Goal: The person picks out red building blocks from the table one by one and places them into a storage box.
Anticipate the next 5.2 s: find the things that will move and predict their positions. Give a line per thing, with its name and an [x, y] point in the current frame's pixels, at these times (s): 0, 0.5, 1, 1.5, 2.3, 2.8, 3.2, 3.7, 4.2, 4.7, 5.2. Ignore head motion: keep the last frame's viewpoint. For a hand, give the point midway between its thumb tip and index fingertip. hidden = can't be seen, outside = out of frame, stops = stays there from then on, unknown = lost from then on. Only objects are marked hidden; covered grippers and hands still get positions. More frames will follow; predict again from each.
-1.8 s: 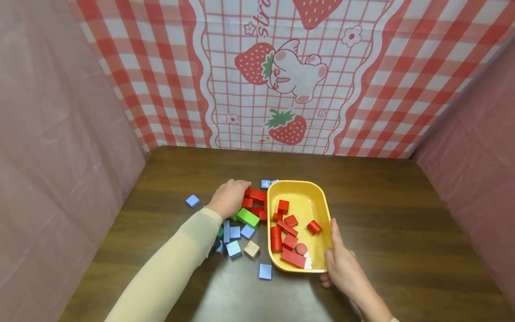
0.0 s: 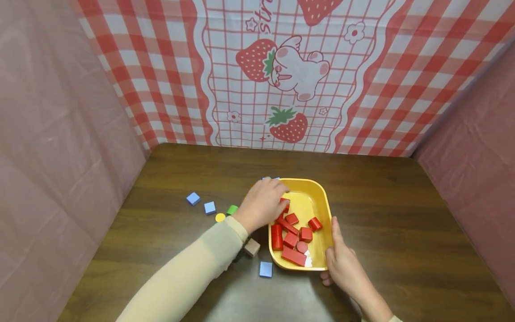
red cube block: hidden hidden hidden [300, 210] [318, 255] stops
red cube block: [256, 192] [256, 192] [256, 192] [256, 192] [256, 192] [259, 193] [249, 196] [264, 184] [303, 215] stops
left hand: [293, 199] [261, 195] [256, 197] [306, 211] [317, 230] [264, 191] [252, 196] [271, 191] [307, 218] [311, 221] [292, 190]

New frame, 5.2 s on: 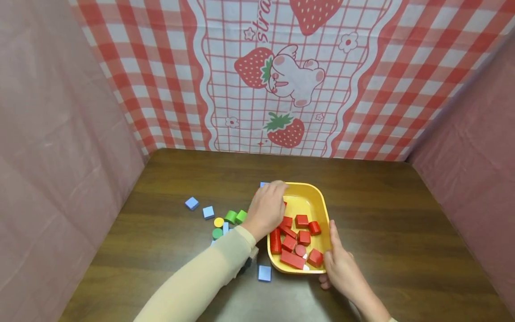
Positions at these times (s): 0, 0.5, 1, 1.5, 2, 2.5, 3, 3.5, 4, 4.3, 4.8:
red cube block: [263, 199] [263, 200] [258, 190] [295, 209] stops
red cube block: hidden hidden [263, 208] [263, 208] [263, 208] [263, 208] [263, 208] [258, 206] [244, 198] [267, 187] [273, 200]
left hand: [290, 193] [265, 200] [264, 191] [296, 213] [297, 213] [266, 196] [263, 204] [258, 210] [249, 198] [274, 192] [286, 216]

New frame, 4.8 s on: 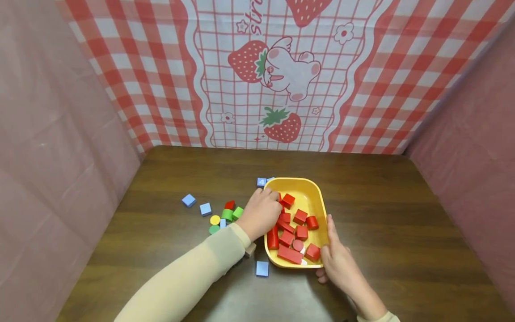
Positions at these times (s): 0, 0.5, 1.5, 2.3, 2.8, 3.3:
red cube block: [270, 196] [277, 209] stops
small red block: [230, 205] [244, 207] [276, 213] [290, 216] stops
left hand: [284, 212] [261, 197] [284, 206] [297, 199] [261, 201] [265, 209]

